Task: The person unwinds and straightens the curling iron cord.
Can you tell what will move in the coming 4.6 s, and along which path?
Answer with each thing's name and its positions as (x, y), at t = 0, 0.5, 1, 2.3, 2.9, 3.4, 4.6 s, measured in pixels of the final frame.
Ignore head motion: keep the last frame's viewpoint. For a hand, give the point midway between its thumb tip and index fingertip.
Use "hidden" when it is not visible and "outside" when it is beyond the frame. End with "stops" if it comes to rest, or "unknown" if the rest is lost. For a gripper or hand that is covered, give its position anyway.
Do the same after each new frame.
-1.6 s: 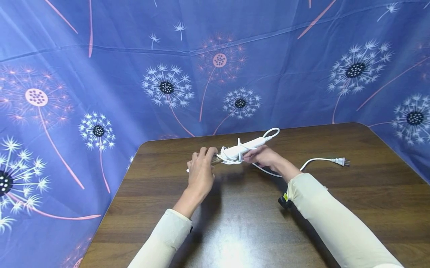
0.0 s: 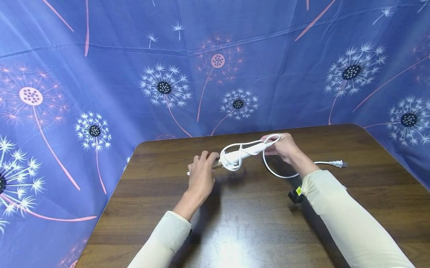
white curling iron with cord: (232, 157) (231, 158) (226, 160) (204, 159) (196, 153) (194, 150) (201, 148)
left hand: (218, 164) (218, 163) (212, 167) (192, 167) (184, 165) (182, 163) (189, 159)
right hand: (268, 142) (272, 138) (279, 135) (311, 122) (319, 126) (316, 131) (305, 122)

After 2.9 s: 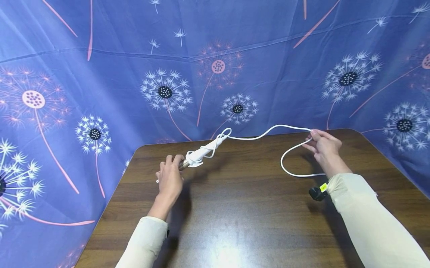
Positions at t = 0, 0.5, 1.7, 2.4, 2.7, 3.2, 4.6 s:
white curling iron with cord: (196, 156) (195, 154) (201, 151) (203, 152) (205, 152) (209, 153) (213, 154)
left hand: (184, 168) (182, 166) (189, 163) (191, 164) (193, 164) (197, 163) (200, 165)
right hand: (317, 130) (315, 135) (304, 127) (280, 124) (270, 126) (256, 133) (250, 145)

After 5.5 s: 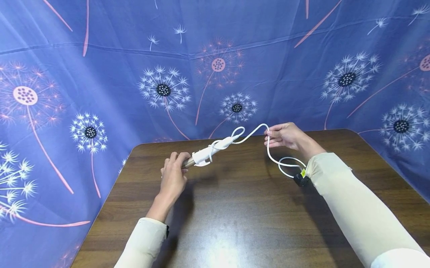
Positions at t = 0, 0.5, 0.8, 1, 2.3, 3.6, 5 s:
white curling iron with cord: (202, 156) (196, 156) (189, 153) (187, 150) (192, 139) (200, 141) (209, 161)
left hand: (190, 166) (184, 167) (178, 165) (176, 163) (181, 153) (189, 154) (194, 168)
right hand: (271, 132) (283, 119) (288, 123) (286, 129) (267, 140) (242, 151) (261, 124)

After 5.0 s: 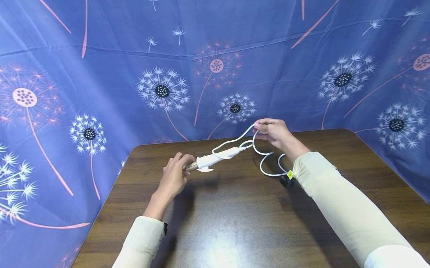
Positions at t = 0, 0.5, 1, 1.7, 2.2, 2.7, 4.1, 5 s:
white curling iron with cord: (208, 161) (194, 158) (189, 156) (189, 157) (192, 166) (183, 165) (160, 159) (154, 157)
left hand: (193, 168) (184, 169) (178, 168) (176, 166) (176, 171) (169, 172) (149, 171) (144, 171)
right hand: (259, 124) (271, 119) (275, 116) (282, 118) (289, 110) (299, 104) (304, 104) (280, 122)

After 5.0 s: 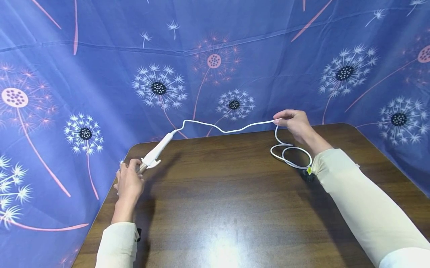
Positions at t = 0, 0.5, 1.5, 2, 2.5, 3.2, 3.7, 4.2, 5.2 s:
white curling iron with cord: (152, 157) (151, 159) (148, 169) (147, 172) (145, 176) stops
left hand: (142, 171) (141, 173) (137, 183) (137, 188) (136, 190) (134, 190) (134, 191) (132, 190) (134, 194)
right hand: (280, 119) (283, 118) (298, 126) (303, 130) (308, 133) (320, 139) (326, 146) (329, 157) (330, 176)

